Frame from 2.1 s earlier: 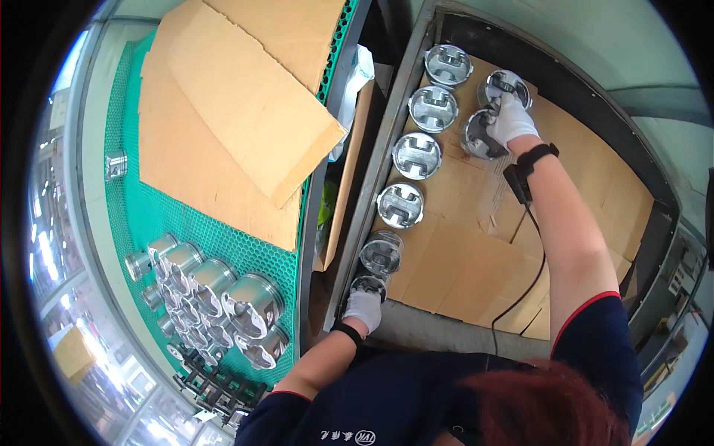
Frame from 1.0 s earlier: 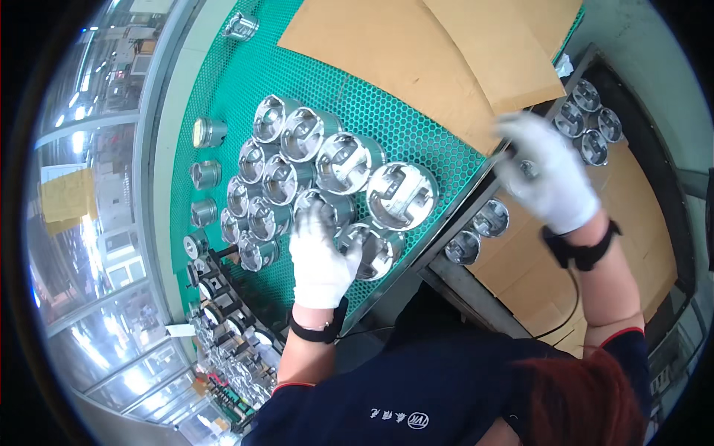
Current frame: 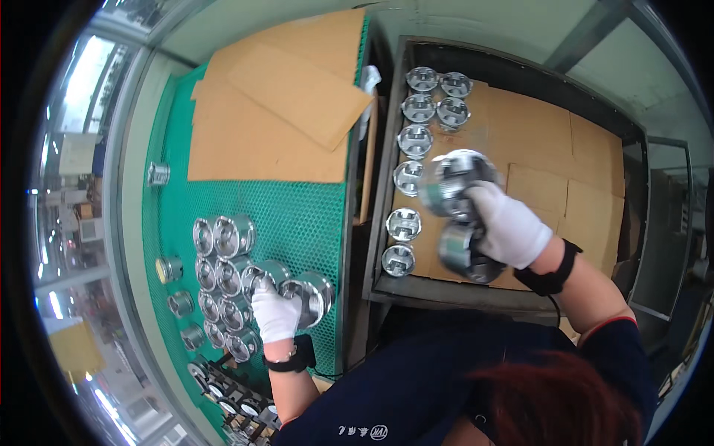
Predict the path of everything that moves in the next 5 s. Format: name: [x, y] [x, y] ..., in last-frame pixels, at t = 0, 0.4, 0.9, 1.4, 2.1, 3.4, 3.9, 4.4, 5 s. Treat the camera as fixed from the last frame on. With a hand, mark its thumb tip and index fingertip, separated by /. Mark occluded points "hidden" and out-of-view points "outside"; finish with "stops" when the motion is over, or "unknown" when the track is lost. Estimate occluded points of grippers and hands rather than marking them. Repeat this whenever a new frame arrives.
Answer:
pair of silver pistons: [463, 215] [571, 206] [556, 157] [511, 119] [513, 112] stops
pair of silver pistons: [288, 292] [450, 163] [489, 108] stops
pair of silver pistons: [221, 236] [221, 236] [221, 236] [221, 236] [221, 236] [239, 225] [528, 215] [608, 205] [573, 145]
pair of silver pistons: [220, 274] [220, 274] hidden hidden hidden [230, 265] [231, 276] [529, 155] [528, 123]
left hand: [292, 289]/[268, 277] [439, 173]/[441, 137] [488, 110]/[496, 96] [483, 115]/[490, 97] [452, 166]/[454, 145] [229, 259]/[223, 257] [231, 268]/[217, 261] [527, 165]/[534, 140] [529, 124]/[531, 116]
right hand: [481, 229]/[470, 200] [574, 213]/[575, 192] [556, 163]/[556, 148] [515, 122]/[512, 114] [537, 181]/[544, 158] [244, 224]/[228, 220] [540, 228]/[533, 196] [607, 212]/[614, 192] [573, 149]/[572, 139]

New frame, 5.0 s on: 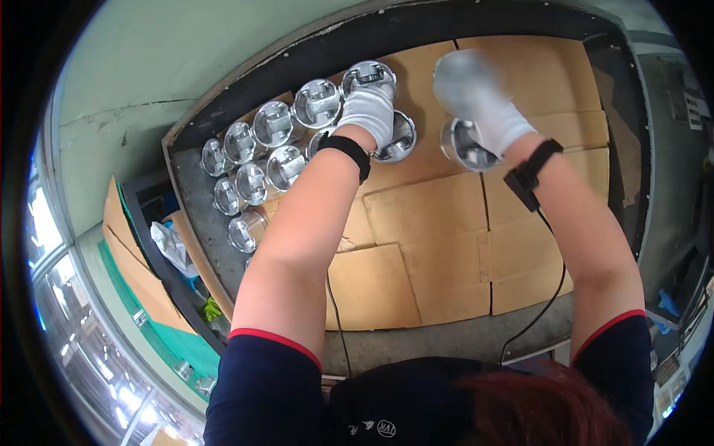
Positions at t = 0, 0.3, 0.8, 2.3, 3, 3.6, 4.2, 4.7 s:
pair of silver pistons: [469, 111] [435, 102] [432, 96] stops
pair of silver pistons: hidden hidden hidden [224, 441] [591, 337] [644, 174] [572, 79] [625, 143]
pair of silver pistons: hidden hidden hidden [241, 392] [249, 403] [496, 98] [479, 87] [479, 87]
left hand: [378, 110]/[382, 89] [381, 112]/[385, 84] [267, 321]/[249, 307] [238, 388]/[231, 385] [250, 407]/[219, 392] [498, 95]/[496, 72] [498, 128]/[492, 90] [467, 380]/[456, 364]
right hand: [473, 117]/[468, 96] [439, 96]/[432, 87] [479, 154]/[485, 110] [249, 409]/[228, 398] [586, 283]/[594, 255] [597, 176]/[595, 140] [527, 86]/[519, 72] [567, 236]/[575, 208]

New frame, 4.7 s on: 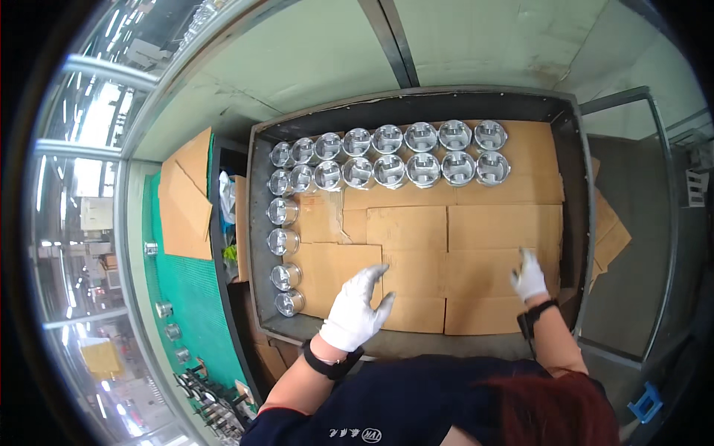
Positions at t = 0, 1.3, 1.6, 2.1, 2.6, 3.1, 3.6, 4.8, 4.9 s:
silver piston: hidden outside outside outside outside [222, 428] [219, 420] stops
left hand: [389, 296]/[382, 267] outside outside [257, 445]/outside outside [239, 439]/[231, 433] [234, 419]/[220, 417] stops
right hand: [514, 271]/[523, 248] [297, 352]/[289, 345] [275, 368]/[268, 366] [248, 402]/[244, 399] [235, 432]/[229, 424] [233, 424]/[209, 415] [238, 417]/[229, 398] stops

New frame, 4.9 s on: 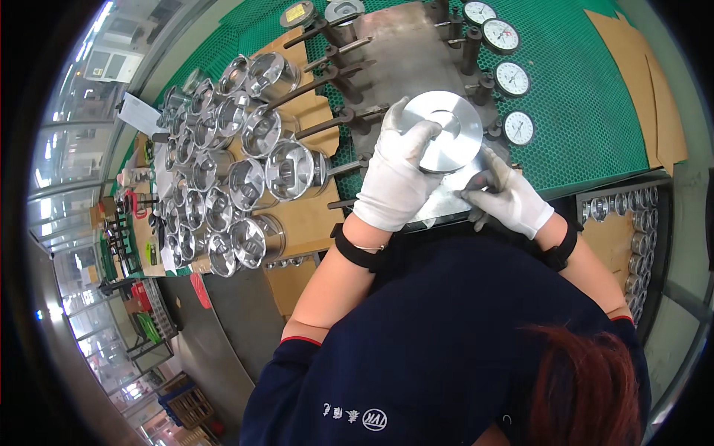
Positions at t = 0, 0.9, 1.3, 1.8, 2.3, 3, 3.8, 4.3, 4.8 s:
silver piston: [442, 132] [546, 54] [496, 24] [505, 18] stops
silver piston: [258, 240] [252, 241] [252, 242] [279, 247] [446, 172] [442, 135] [440, 131] [495, 175] [569, 65]
left hand: [449, 171]/[440, 129] [269, 238]/[231, 231] [267, 234]/[246, 235] [270, 241]/[264, 245] [399, 191]/[388, 164] [447, 168]/[427, 103] [446, 167]/[425, 100] [477, 190]/[467, 158] [309, 170]/[293, 162]
right hand: [467, 199]/[476, 145] [557, 57]/[549, 60] [506, 33]/[503, 36] [575, 85]/[562, 74] [453, 220]/[447, 125] [476, 203]/[476, 151] [474, 199]/[477, 149] [510, 171]/[501, 124] [574, 68]/[565, 75]

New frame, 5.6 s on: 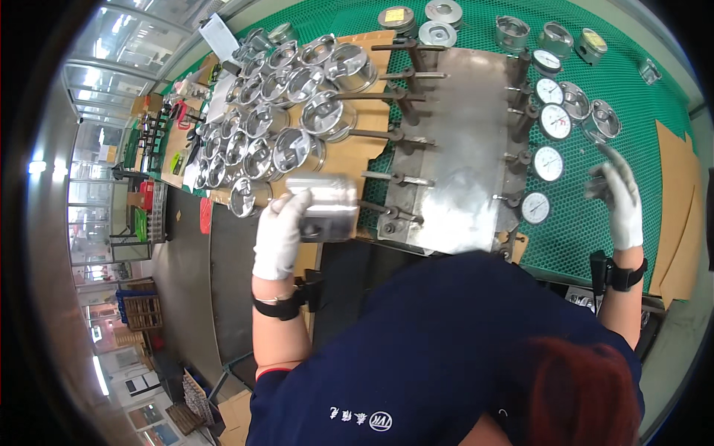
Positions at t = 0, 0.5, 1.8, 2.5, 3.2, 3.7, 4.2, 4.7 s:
silver piston: [321, 207] [465, 215] [467, 182] [632, 189] [627, 138] stops
silver piston: [298, 153] [298, 153] [298, 153] [298, 153] [290, 151] [309, 198] [451, 215] [461, 197]
left hand: [305, 192]/[313, 197] [425, 246]/[427, 219] [462, 215]/[466, 156] [385, 178]/[388, 147] [314, 149]/[291, 144] [303, 167]/[309, 177] [411, 235]/[415, 196] [457, 225]/[462, 167]
right hand: [607, 168]/[601, 147] [461, 252]/[494, 173] [468, 246]/[494, 206] [642, 197]/[629, 199] [639, 160]/[633, 156] [589, 198]/[583, 180] [448, 251]/[474, 171] [470, 250]/[493, 209]

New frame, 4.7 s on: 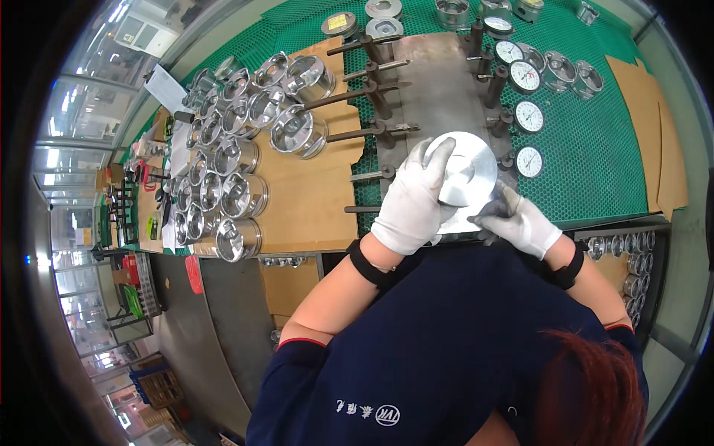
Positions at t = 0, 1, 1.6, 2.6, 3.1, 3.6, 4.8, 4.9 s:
silver piston: [460, 169] [484, 178] [617, 129] [610, 89] stops
silver piston: [238, 239] [238, 239] [243, 200] [274, 237] [443, 204] [459, 178] [462, 156] [462, 155]
left hand: [460, 201]/[452, 141] [474, 193]/[459, 164] [251, 222]/[230, 211] [277, 218]/[261, 224] [378, 186]/[407, 181] [454, 212]/[450, 152] [453, 186]/[448, 127] [452, 187]/[446, 127]
right hand: [479, 222]/[487, 178] [495, 209]/[506, 155] [625, 136]/[618, 139] [614, 116]/[606, 113] [471, 250]/[465, 144] [464, 212]/[468, 140] [477, 214]/[487, 175] [476, 214]/[487, 174]

